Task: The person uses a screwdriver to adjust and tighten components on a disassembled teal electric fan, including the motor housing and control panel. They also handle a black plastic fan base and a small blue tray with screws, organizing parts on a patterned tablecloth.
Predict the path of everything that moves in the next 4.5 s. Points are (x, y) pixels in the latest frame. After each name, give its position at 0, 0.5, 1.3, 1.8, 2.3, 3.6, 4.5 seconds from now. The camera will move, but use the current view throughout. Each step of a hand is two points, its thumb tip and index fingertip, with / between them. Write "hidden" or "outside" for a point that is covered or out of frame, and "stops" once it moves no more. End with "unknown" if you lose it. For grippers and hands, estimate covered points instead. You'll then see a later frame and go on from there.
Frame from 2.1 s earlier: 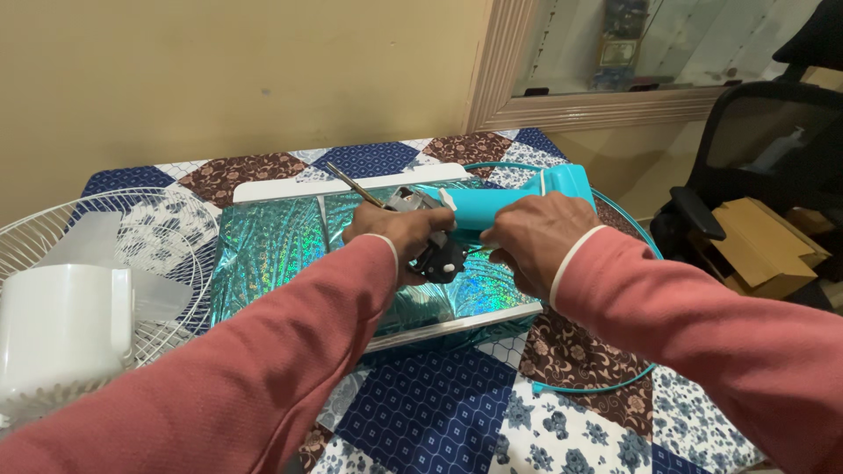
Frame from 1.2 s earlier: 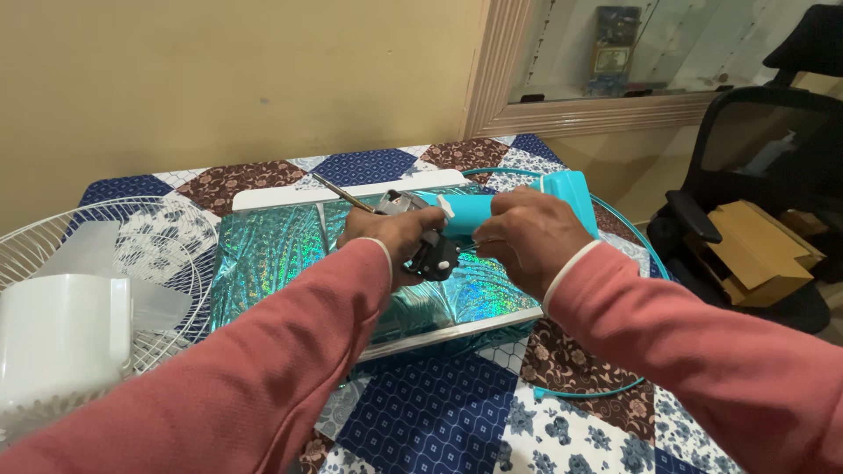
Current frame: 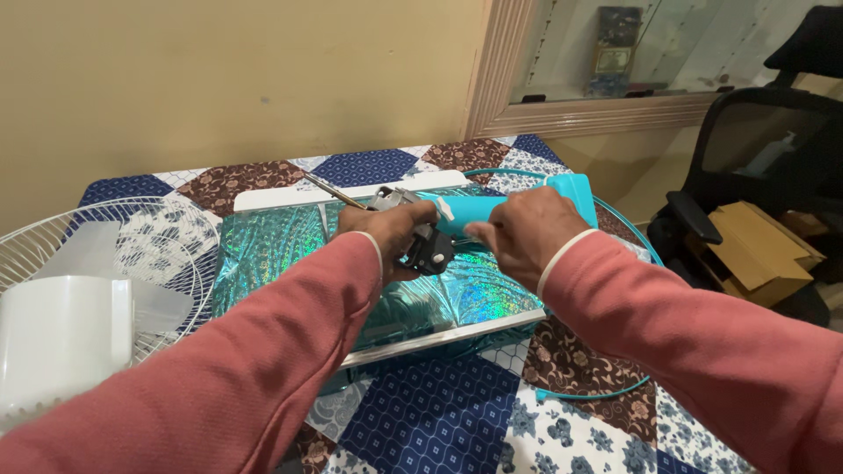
yellow-handled screwdriver: (479, 236) (479, 233) (477, 232) (482, 232) (480, 223) (484, 225) (466, 210)
left hand: (438, 212)/(409, 225) (436, 216)/(411, 229) (431, 212)/(405, 224) (429, 207)/(407, 221) (433, 209)/(411, 225) (422, 199)/(401, 217) (440, 207)/(424, 223)
right hand: (469, 242)/(502, 243) (473, 245)/(473, 230) (473, 242)/(478, 233) (469, 241)/(482, 231) (475, 235)/(474, 227) (486, 237)/(487, 224) (453, 239)/(467, 230)

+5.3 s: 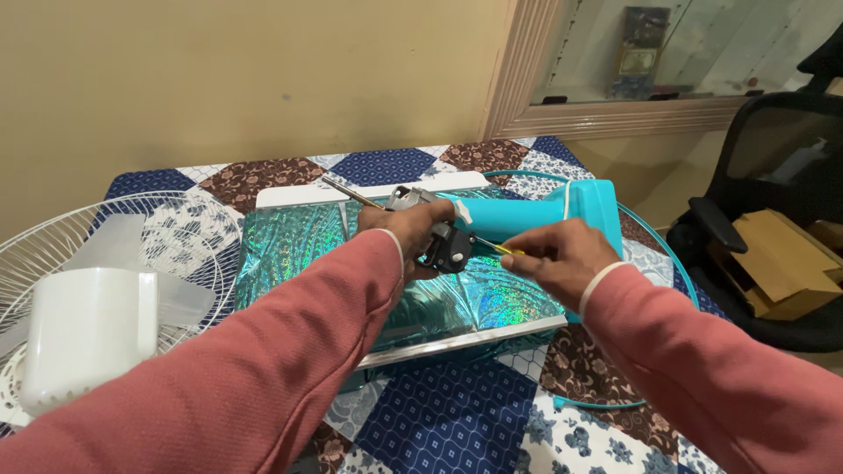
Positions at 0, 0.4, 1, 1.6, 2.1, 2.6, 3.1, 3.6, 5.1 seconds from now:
yellow-handled screwdriver: (503, 250) (503, 243) (501, 248) (507, 237) stops
right hand: (505, 261)/(509, 250) (508, 242)/(519, 263) (503, 242)/(512, 262) (518, 244)/(494, 229) (492, 247)/(492, 232) (491, 241)/(499, 233) (493, 244)/(490, 233) (487, 239)/(494, 230) (502, 253)/(486, 230)

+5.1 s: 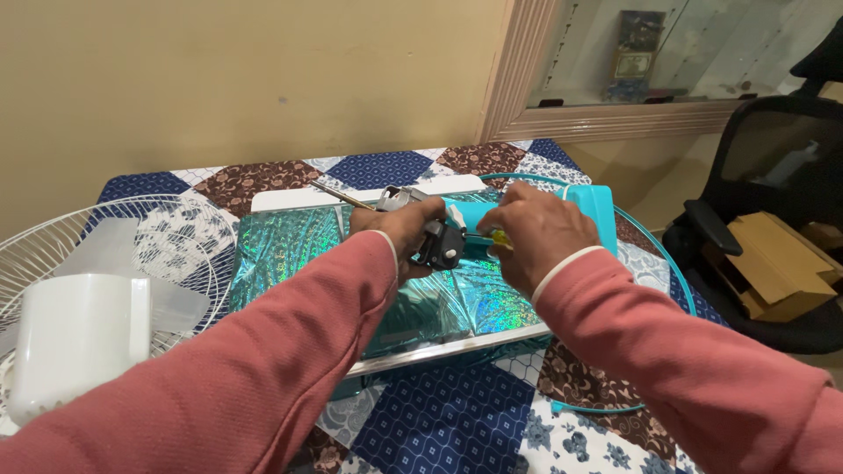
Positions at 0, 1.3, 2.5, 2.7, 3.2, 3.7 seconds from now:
yellow-handled screwdriver: (498, 238) (463, 221) (495, 237) (497, 237) (490, 235) (501, 228)
left hand: (444, 205)/(430, 221) (447, 209)/(427, 223) (442, 205)/(401, 218) (443, 206)/(406, 218) (442, 205)/(395, 218) (442, 205)/(418, 218)
right hand: (499, 255)/(482, 232) (462, 245)/(479, 233) (503, 232)/(506, 236) (503, 234)/(509, 235) (498, 233)/(504, 228) (493, 245)/(479, 227)

